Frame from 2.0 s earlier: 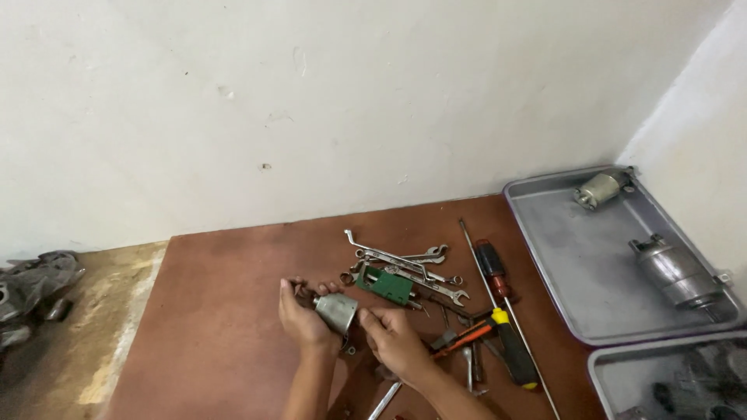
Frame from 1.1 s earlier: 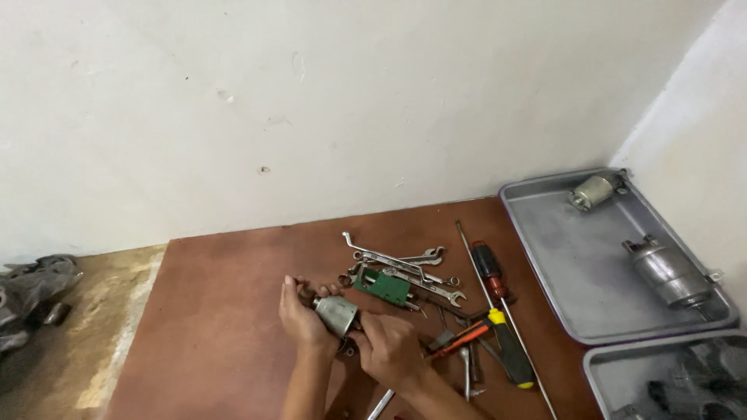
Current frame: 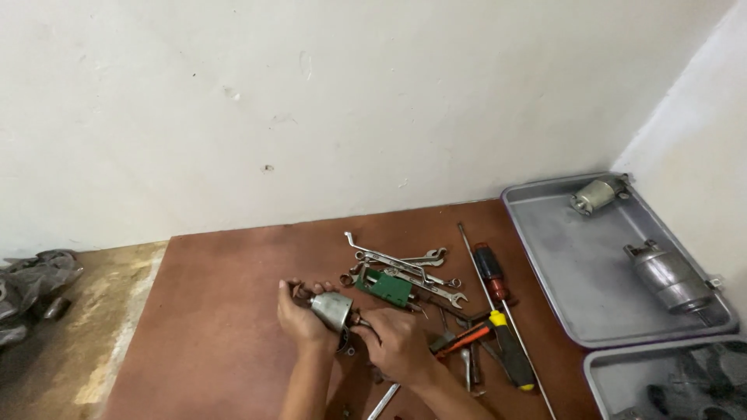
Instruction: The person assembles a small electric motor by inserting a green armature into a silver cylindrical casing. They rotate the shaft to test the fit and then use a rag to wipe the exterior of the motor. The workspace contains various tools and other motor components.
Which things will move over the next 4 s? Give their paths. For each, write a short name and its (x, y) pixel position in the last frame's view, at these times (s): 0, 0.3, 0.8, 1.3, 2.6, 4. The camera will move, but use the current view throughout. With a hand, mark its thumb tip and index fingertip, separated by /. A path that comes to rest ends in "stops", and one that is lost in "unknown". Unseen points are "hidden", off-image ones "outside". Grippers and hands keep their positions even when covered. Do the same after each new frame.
right hand: (357, 329)/(361, 316) (359, 330)/(360, 313) (363, 313)/(371, 340) (364, 316)/(363, 334) (360, 332)/(367, 318) (363, 322)/(359, 311)

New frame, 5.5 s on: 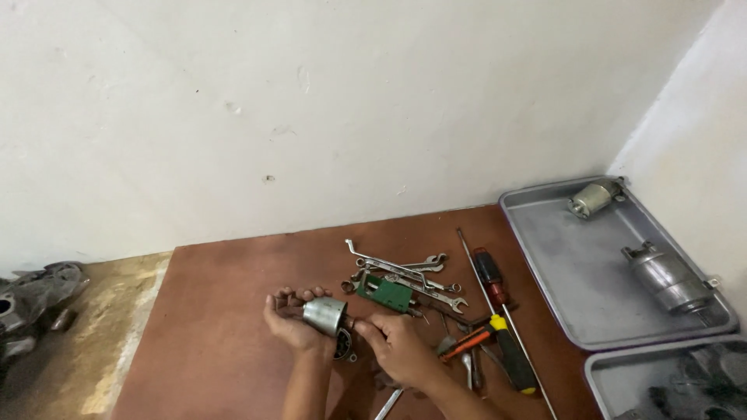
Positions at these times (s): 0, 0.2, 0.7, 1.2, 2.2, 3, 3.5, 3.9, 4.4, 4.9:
silver cylindrical motor casing: (324, 315) (325, 316) (329, 316) (334, 318) (336, 320) (340, 324) (342, 327) (337, 321) (336, 320) (355, 311)
motor armature with shaft: (349, 322) (352, 324) (356, 325) (360, 326) (361, 330) (362, 336) (362, 340) (360, 333) (354, 327) (374, 311)
left hand: (269, 300)/(289, 294) (270, 303)/(288, 296) (276, 302)/(293, 294) (278, 296)/(299, 293) (280, 297)/(302, 292) (287, 295)/(308, 290) (287, 295)/(312, 293) (286, 298)/(305, 294) (299, 303)/(310, 299) (309, 295)/(327, 293)
right hand: (360, 326)/(364, 345) (362, 329)/(359, 321) (361, 334)/(365, 321) (359, 338)/(360, 319) (357, 342)/(356, 331) (360, 337)/(353, 345) (363, 331)/(345, 340) (383, 311)/(390, 336) (365, 356)/(360, 311) (366, 340)/(373, 295)

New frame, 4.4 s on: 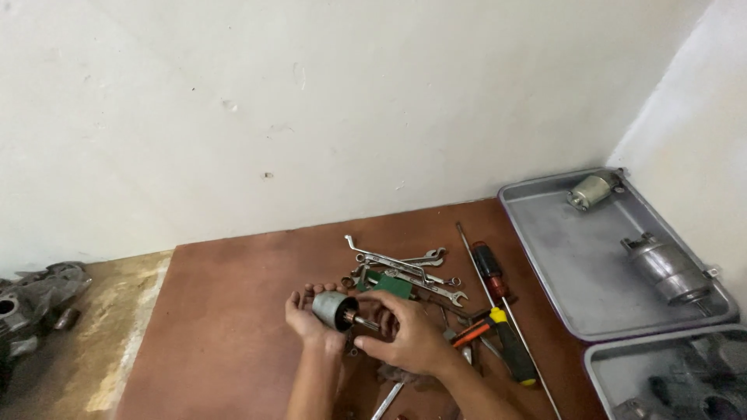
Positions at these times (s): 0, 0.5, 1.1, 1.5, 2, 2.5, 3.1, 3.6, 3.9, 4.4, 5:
silver cylindrical motor casing: (334, 310) (353, 301) (380, 292) (399, 299) (409, 299) (380, 299) (367, 296) (367, 297) (367, 293) (367, 302) (379, 311)
motor armature with shaft: (351, 316) (371, 300) (395, 278) (412, 272) (419, 269) (399, 279) (385, 281) (381, 279) (387, 279) (391, 288) (412, 312)
left hand: (297, 295)/(308, 290) (307, 286)/(325, 283) (371, 289)/(373, 265) (384, 297)/(393, 274) (424, 348)/(414, 285) (393, 316)/(390, 281) (354, 294)/(369, 307) (340, 285)/(353, 320) (346, 290)/(356, 321) (367, 306)/(366, 319) (389, 320)/(378, 316)
right hand: (363, 344)/(357, 300) (364, 328)/(370, 285) (387, 297)/(394, 280) (401, 282)/(405, 287) (415, 270)/(416, 287) (408, 283)/(404, 289) (402, 293)/(392, 291) (400, 294)/(390, 286) (397, 293)/(392, 285) (412, 291)/(411, 258) (406, 331)/(397, 303)

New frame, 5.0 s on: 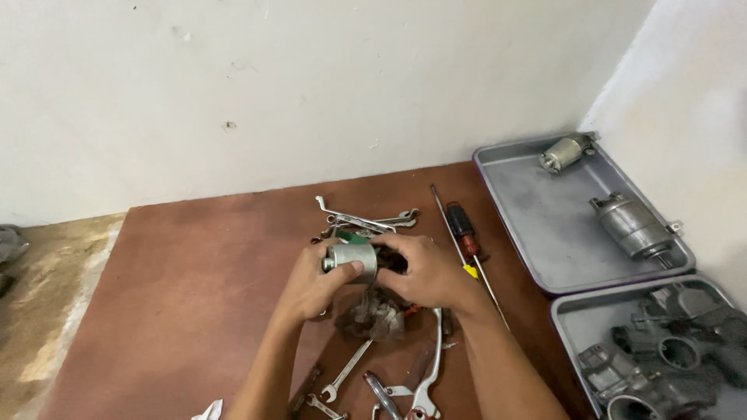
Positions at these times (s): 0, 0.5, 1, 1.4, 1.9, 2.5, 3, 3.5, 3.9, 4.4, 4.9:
silver cylindrical motor casing: (353, 261) (347, 257) (337, 258) (333, 258) (328, 254) (276, 244) (287, 268) (268, 275) (272, 277) (277, 282) (277, 282)
motor armature with shaft: (386, 259) (379, 260) (366, 263) (363, 265) (364, 263) (404, 234) (395, 242) (396, 243) (388, 247) (377, 260) (361, 288)
left hand: (363, 269)/(352, 267) (353, 254)/(348, 258) (342, 245)/(344, 263) (334, 246)/(338, 264) (326, 242)/(329, 256) (274, 229)/(275, 243) (307, 273)/(276, 271) (289, 276)/(266, 281) (288, 282)/(268, 284) (254, 248)/(241, 255) (270, 261)/(282, 258)
right hand: (380, 277)/(371, 251) (366, 276)/(365, 265) (348, 275)/(371, 285) (340, 275)/(381, 288) (337, 270)/(386, 286) (381, 239)/(435, 268) (371, 243)/(435, 272) (371, 244)/(429, 274) (364, 252)/(421, 275) (353, 268)/(409, 283) (352, 293)/(397, 301)

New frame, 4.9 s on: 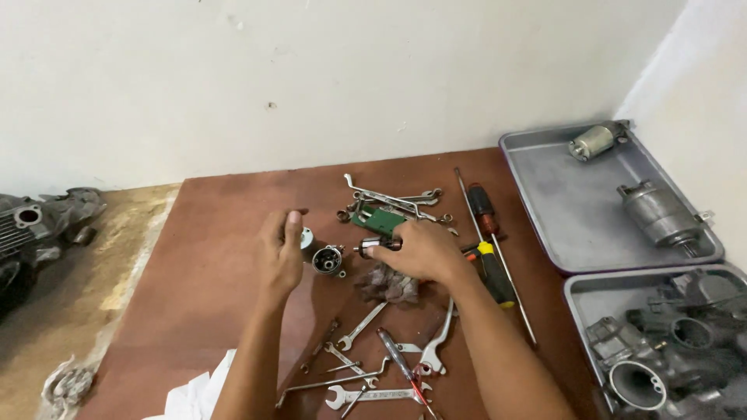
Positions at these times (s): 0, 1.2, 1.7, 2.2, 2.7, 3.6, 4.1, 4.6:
motor armature with shaft: (377, 245) (386, 275) (383, 267) (382, 267) (385, 274) (390, 279) stops
small dark sandpaper strip: hidden hidden (455, 246) (418, 245) (436, 247) (415, 275) (413, 274) (412, 265)
left hand: (297, 213)/(308, 213) (388, 296)/(383, 264) (387, 284)/(378, 258) (388, 283)/(376, 259) (390, 290)/(378, 263) (393, 296)/(384, 268) stops
right hand: (368, 248)/(409, 259) (411, 261)/(412, 257) (454, 256)/(452, 245) (416, 254)/(415, 234) (425, 252)/(435, 246) (411, 274)/(405, 265) stops

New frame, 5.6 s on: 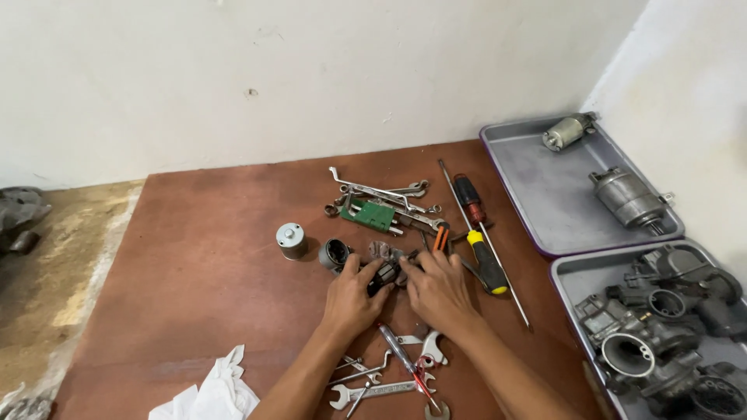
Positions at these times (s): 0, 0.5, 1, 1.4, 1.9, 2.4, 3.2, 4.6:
right hand: (413, 276)/(403, 264) (412, 277)/(401, 263) (402, 277)/(403, 260) (410, 272)/(410, 255) (411, 263)/(411, 255) (413, 258)/(410, 257) (407, 260)/(404, 255) (414, 253)/(413, 247)

